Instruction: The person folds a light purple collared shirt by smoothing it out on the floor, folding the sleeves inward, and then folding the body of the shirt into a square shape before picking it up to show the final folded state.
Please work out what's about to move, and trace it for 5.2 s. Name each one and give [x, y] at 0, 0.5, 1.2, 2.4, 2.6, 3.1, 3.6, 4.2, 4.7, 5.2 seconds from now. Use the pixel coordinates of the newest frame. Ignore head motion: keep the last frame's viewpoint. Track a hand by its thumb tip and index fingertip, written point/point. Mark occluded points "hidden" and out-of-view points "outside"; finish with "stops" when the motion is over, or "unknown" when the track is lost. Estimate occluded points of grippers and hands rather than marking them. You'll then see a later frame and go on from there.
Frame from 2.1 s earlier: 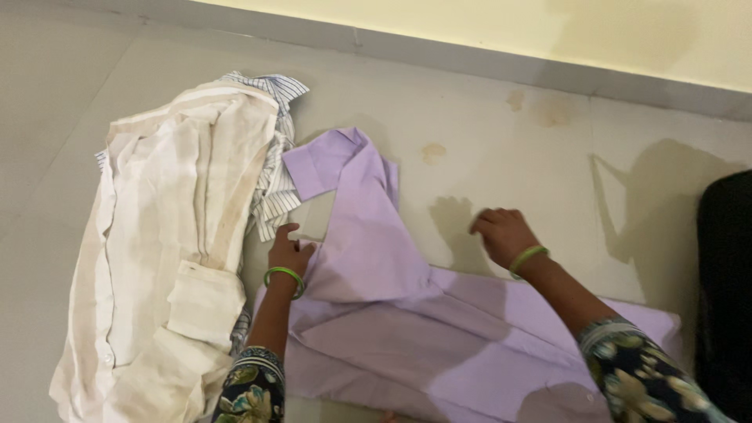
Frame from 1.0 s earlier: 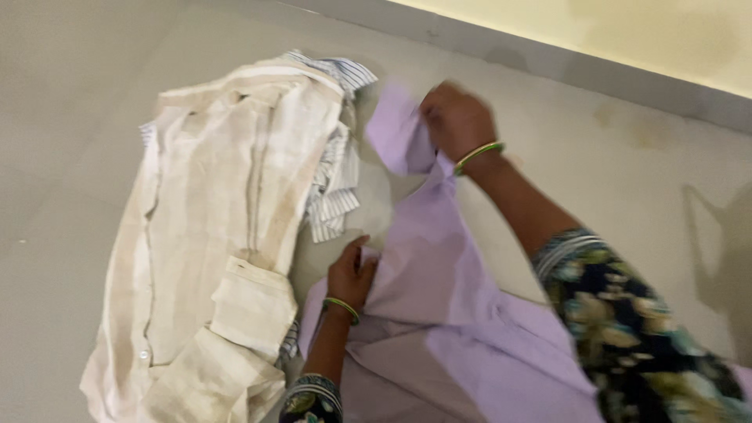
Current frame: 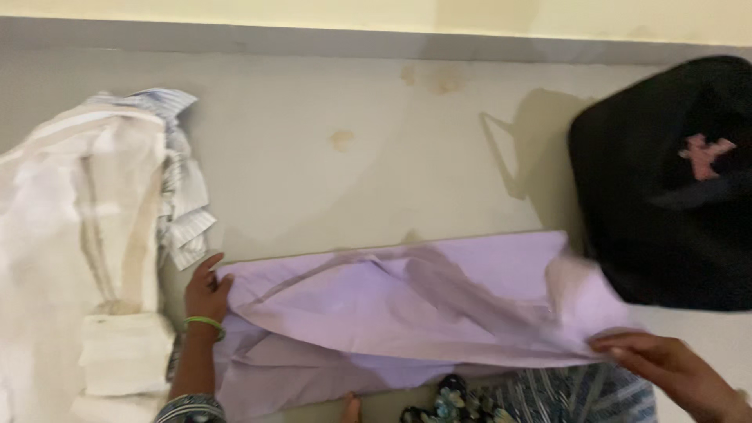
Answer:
light purple collared shirt: [405, 317] [391, 307] [413, 311] [393, 311] [398, 309] [388, 315] [404, 320] [413, 351] outside outside
left hand: [233, 281]/[222, 259] [242, 283]/[201, 264] [332, 315]/[342, 303] [231, 278]/[206, 261] [240, 283]/[206, 267] [263, 312]/[220, 311] [274, 376]/[243, 365] [274, 367]/[257, 356] [297, 386]/[282, 351] [296, 382]/[311, 381]
right hand: [622, 339]/[610, 337] [576, 295]/[575, 280] [556, 255]/[552, 253] [540, 262]/[539, 243] [545, 258]/[542, 241] [506, 292]/[508, 277] [500, 303]/[507, 275] [526, 377]/[512, 333] unknown

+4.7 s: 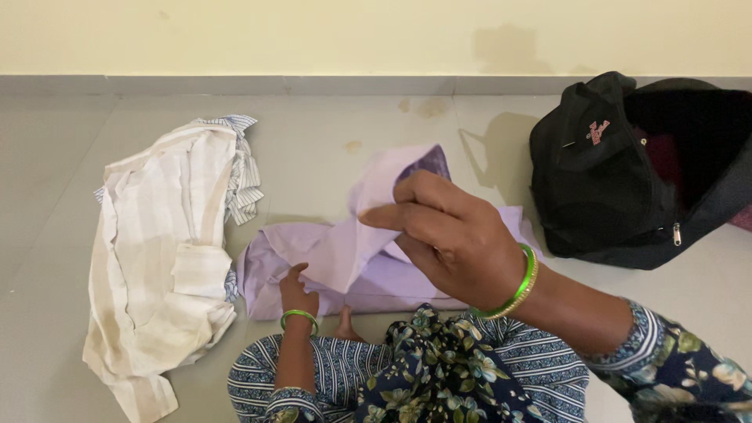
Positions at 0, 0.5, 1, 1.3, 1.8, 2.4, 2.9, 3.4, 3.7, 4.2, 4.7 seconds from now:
light purple collared shirt: [374, 261] [385, 266] [388, 264] [388, 262] [392, 256] [389, 255] [390, 256] [389, 255] [388, 256] stops
left hand: [311, 292]/[304, 266] [311, 284]/[321, 286] [311, 275]/[308, 265] [379, 299]/[378, 286] [403, 316]/[396, 296] [411, 322]/[395, 291] [402, 312]/[387, 299] [403, 309]/[400, 304] [402, 308]/[395, 301] [403, 311]/[401, 302] [403, 309]/[402, 302]
right hand: [400, 232]/[373, 217] [445, 245]/[447, 233] [472, 244]/[467, 239] [451, 275]/[447, 264] [415, 314]/[418, 291] [410, 303]/[412, 305] [412, 315]/[414, 305] [417, 293]/[424, 289] [409, 309]/[410, 302] [412, 304]/[413, 301] [417, 299]/[413, 305]

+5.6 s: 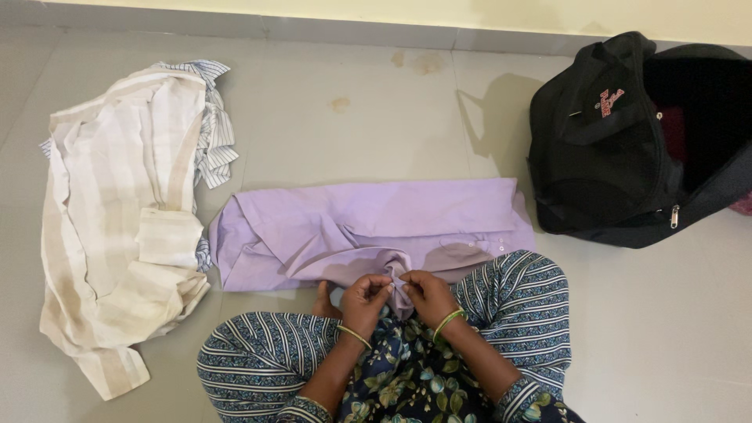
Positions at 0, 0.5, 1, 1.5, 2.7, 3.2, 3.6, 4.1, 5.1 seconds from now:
left hand: [391, 288]/[389, 281] [390, 290]/[389, 285] [391, 295]/[393, 288] [391, 290]/[388, 289] [390, 294]/[384, 289] [388, 302]/[379, 294] [389, 300]/[376, 294] [388, 301]/[374, 294] [395, 293]/[388, 286]
right hand: [405, 288]/[404, 278] [408, 297]/[396, 287] [398, 296]/[402, 295] [396, 298]/[402, 294] [397, 299]/[403, 295] [397, 308]/[399, 303] [397, 304]/[400, 297] [398, 300]/[399, 297] [409, 296]/[413, 274]

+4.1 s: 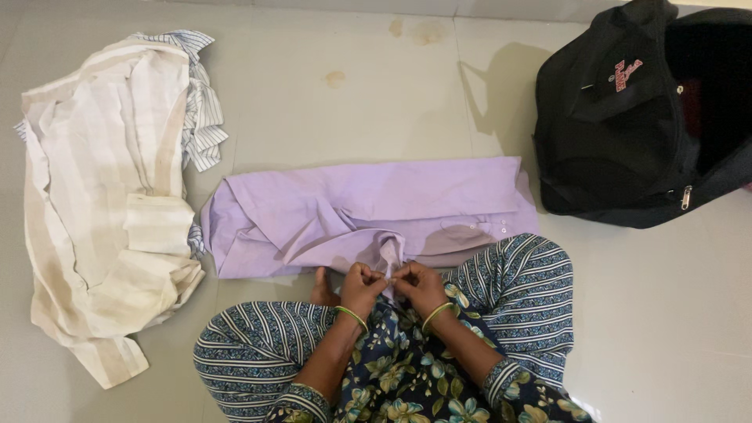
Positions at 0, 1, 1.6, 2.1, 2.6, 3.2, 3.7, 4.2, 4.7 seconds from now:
light purple collared shirt: [369, 215] [368, 215] [370, 216] [362, 205] [370, 194] [375, 212] [381, 215] [369, 208] [360, 214]
left hand: [385, 281]/[370, 275] [392, 275]/[385, 268] [283, 260]/[293, 227] [272, 242]/[285, 223] [261, 173]/[253, 173] [251, 172]/[233, 164] [256, 173]/[244, 172] [262, 176]/[227, 171] [277, 196]/[236, 174]
right hand: [395, 281]/[395, 278] [406, 278]/[410, 256] [481, 237]/[467, 229] [541, 181]/[532, 182] [555, 138]/[550, 139] [504, 188]/[508, 179] [515, 179]/[515, 162] [522, 166]/[522, 157] [501, 187]/[500, 180]

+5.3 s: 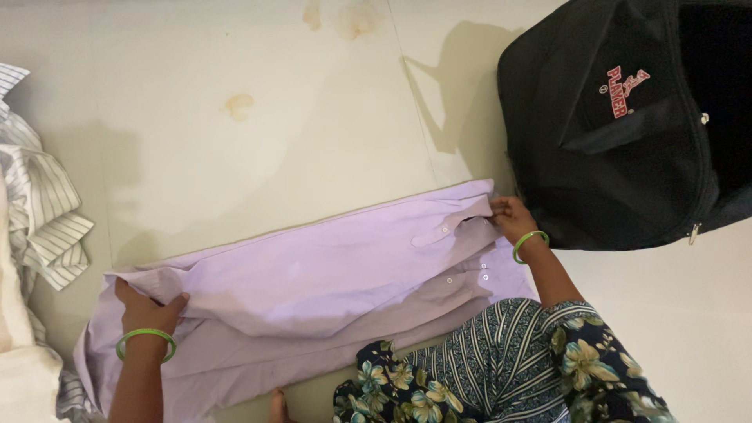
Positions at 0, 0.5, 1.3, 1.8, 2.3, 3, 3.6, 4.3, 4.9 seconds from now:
light purple collared shirt: [305, 300] [309, 300] [305, 301] [303, 301] [306, 300] [317, 299] [321, 299] [314, 284] [316, 277]
left hand: [187, 299]/[112, 280] [190, 299]/[123, 281] [186, 304]/[121, 284] [185, 302]/[117, 280] [185, 296]/[115, 286] [136, 287]/[100, 264] [124, 285]/[119, 287] [160, 278]/[122, 254] [78, 314]/[44, 289]
right hand: [495, 216]/[494, 202] [484, 221]/[478, 203] [495, 210]/[497, 198] [477, 215]/[488, 202] [481, 214]/[485, 209] [432, 229]/[435, 194] [431, 229]/[436, 194] [424, 214]/[431, 180] [427, 205]/[432, 173]

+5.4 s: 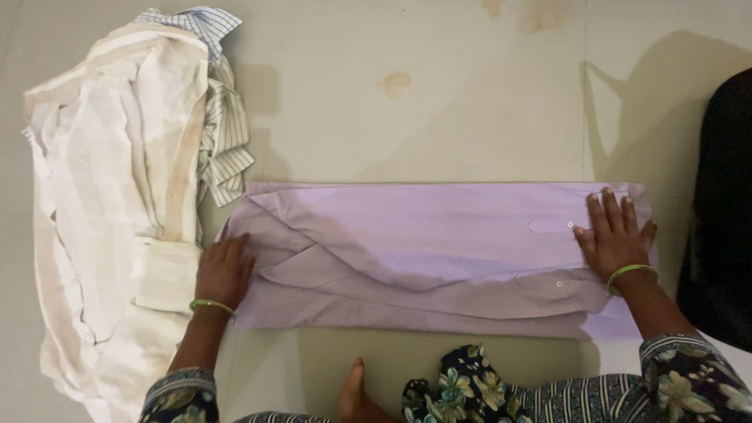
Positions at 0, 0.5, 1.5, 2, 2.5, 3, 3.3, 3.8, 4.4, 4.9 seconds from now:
light purple collared shirt: [435, 257] [426, 258] [415, 251] [410, 251] [396, 243] [398, 237] [402, 240] [408, 247] [373, 259] [362, 247]
left hand: [253, 255]/[245, 235] [253, 307]/[244, 307] [258, 310]/[249, 314] [303, 285]/[291, 250] [390, 298]/[392, 250] [390, 296]/[393, 248] [390, 296]/[394, 247] [391, 294]/[395, 246] [410, 250]/[407, 231] [396, 224]/[405, 218]
right hand: [578, 229]/[592, 196] [545, 278]/[561, 226] [571, 311]/[577, 247] [552, 298]/[556, 246] [617, 246]/[655, 240] [620, 225]/[636, 234] [620, 218]/[632, 231] [613, 223]/[622, 215] [496, 234]/[504, 210] [413, 269]/[426, 228]

